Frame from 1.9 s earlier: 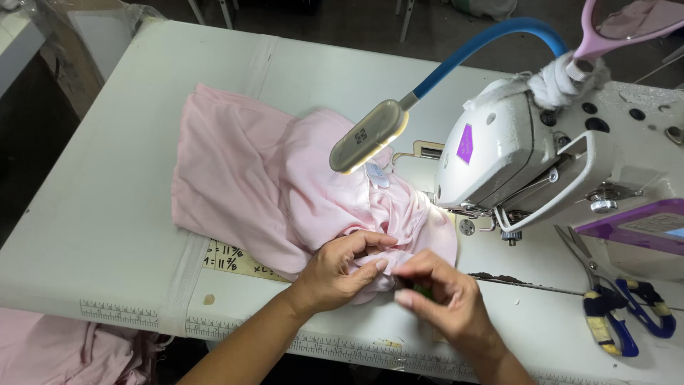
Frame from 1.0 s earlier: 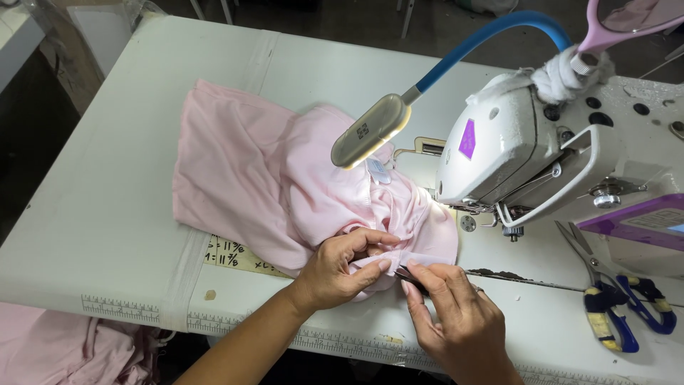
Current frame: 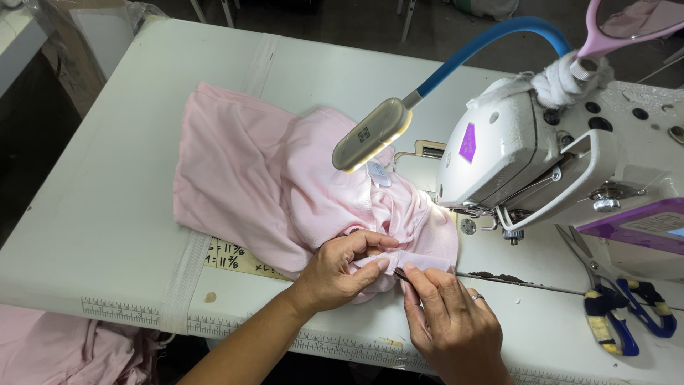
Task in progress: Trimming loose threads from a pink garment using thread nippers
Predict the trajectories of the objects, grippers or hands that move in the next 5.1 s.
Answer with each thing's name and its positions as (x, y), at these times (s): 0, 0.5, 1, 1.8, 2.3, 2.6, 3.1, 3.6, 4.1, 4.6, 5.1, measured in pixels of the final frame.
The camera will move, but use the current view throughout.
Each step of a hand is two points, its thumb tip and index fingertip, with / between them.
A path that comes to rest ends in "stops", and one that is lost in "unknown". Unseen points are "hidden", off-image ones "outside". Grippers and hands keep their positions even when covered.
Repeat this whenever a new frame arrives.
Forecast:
green-handled thread nippers: (407, 278) (407, 278) (407, 277) (422, 278) (428, 290) (444, 284) (434, 296) (439, 293) (442, 301) (417, 320) (454, 315)
left hand: (384, 263)/(394, 244) (384, 262)/(394, 245) (382, 262)/(394, 245) (383, 262)/(396, 246) (385, 263)/(396, 245) (390, 269)/(396, 249) (390, 267)/(396, 248) (387, 267)/(398, 256) (387, 268)/(401, 258) (391, 282)/(405, 270) (386, 269)/(399, 257)
right hand: (406, 282)/(410, 265) (406, 281)/(407, 266) (407, 280)/(405, 262) (404, 283)/(404, 262) (401, 295)/(403, 273) (417, 284)/(421, 260) (402, 301)/(406, 285) (406, 284)/(401, 287) (408, 292)/(404, 293) (403, 310)/(394, 301) (420, 308)/(409, 304)

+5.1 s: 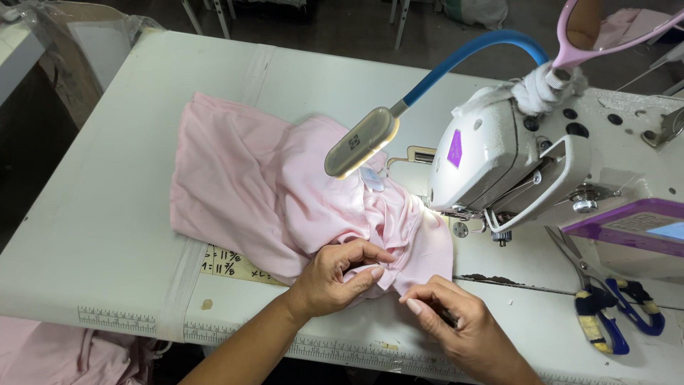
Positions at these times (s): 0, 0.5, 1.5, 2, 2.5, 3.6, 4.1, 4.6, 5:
green-handled thread nippers: (446, 314) (427, 315) (435, 309) (395, 328) (460, 319) (420, 304) (423, 288) (419, 272) (415, 275)
left hand: (379, 271)/(391, 259) (381, 271)/(390, 258) (383, 272)/(391, 260) (383, 283)/(394, 267) (383, 270)/(391, 257) (388, 274)/(394, 261) (381, 273)/(392, 262) (380, 271)/(382, 257) (385, 268)/(384, 242)
right hand: (413, 308)/(402, 306) (398, 300)/(400, 302) (405, 296)/(397, 288) (374, 330)/(378, 299) (432, 320)/(421, 307) (405, 302)/(410, 288) (405, 284)/(407, 256) (404, 263)/(388, 240) (406, 271)/(412, 252)

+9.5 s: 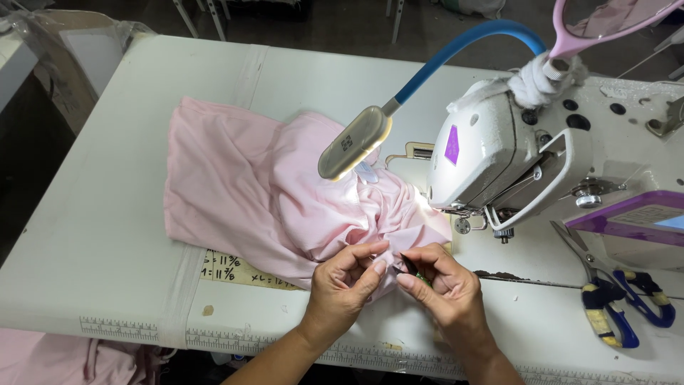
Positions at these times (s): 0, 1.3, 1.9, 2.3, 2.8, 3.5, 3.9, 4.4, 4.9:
green-handled thread nippers: (415, 273) (432, 297) (415, 314) (402, 318) (462, 304) (455, 288) (426, 288) (420, 291) (429, 288)
left hand: (382, 266)/(385, 247) (392, 276)/(394, 252) (389, 286)/(399, 279) (384, 280)/(393, 265) (387, 277)/(392, 261) (388, 276)/(390, 253) (387, 271)/(386, 257) (379, 266)/(381, 256) (381, 269)/(386, 257)
right hand: (402, 281)/(403, 255) (410, 284)/(409, 278) (402, 295)/(397, 283) (379, 319)/(378, 281) (431, 296)/(419, 290) (426, 273)/(413, 277) (400, 280)/(394, 276) (397, 278)/(391, 273) (403, 276)/(395, 273)

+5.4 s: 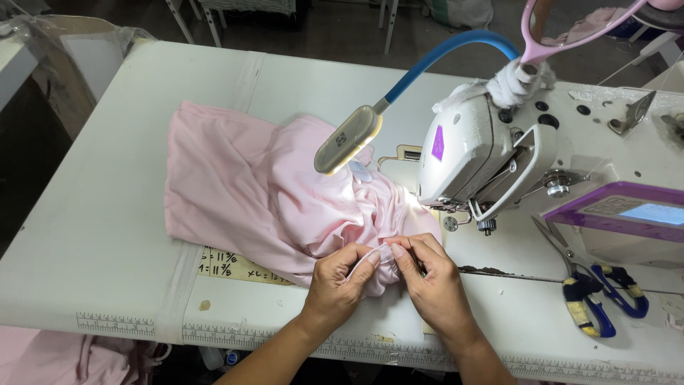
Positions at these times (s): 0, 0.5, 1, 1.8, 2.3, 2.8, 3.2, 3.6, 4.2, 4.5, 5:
green-handled thread nippers: (418, 262) (409, 260) (396, 252) (406, 259) (409, 257) (405, 258) (403, 255) (403, 256) (399, 254) (397, 251) (416, 259)
left hand: (374, 256)/(377, 267) (369, 251)/(377, 255) (369, 251)/(381, 243) (371, 252)/(382, 243) (370, 249)/(383, 243) (369, 250)/(380, 244) (370, 250)/(381, 244) (370, 250)/(381, 245) (370, 250)/(381, 245) (371, 250)/(382, 245) (372, 260)/(376, 234)
right hand: (397, 250)/(387, 242) (395, 263)/(405, 237) (396, 252)/(396, 232) (391, 261)/(392, 238) (390, 261)/(391, 240) (390, 259)/(396, 235) (391, 254)/(397, 234) (391, 255)/(397, 233) (392, 253)/(399, 233) (390, 251)/(398, 233) (398, 261)/(407, 236)

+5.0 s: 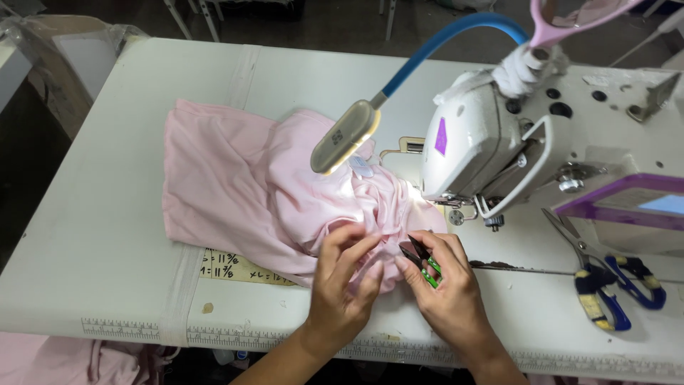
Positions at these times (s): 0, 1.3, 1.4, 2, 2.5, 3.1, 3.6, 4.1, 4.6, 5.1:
pink garment: (298, 195) (328, 207) (333, 211) (299, 197) (294, 193) stops
green-handled thread nippers: (421, 262) (451, 282) (447, 282) (419, 265) (415, 260) (408, 255) (407, 254) stops
left hand: (373, 268)/(377, 240) outside/(337, 365) outside/(355, 338) (392, 274)/(387, 287) (373, 257)/(381, 266) (372, 256)/(380, 257) stops
right hand: (401, 264)/(411, 237) (413, 276)/(417, 251) (413, 272)/(411, 253) (394, 256)/(394, 269) (400, 266)/(408, 234) (399, 256)/(398, 231) (400, 255)/(399, 230) (398, 255)/(399, 230) (398, 254)/(396, 229) (398, 255)/(393, 232)

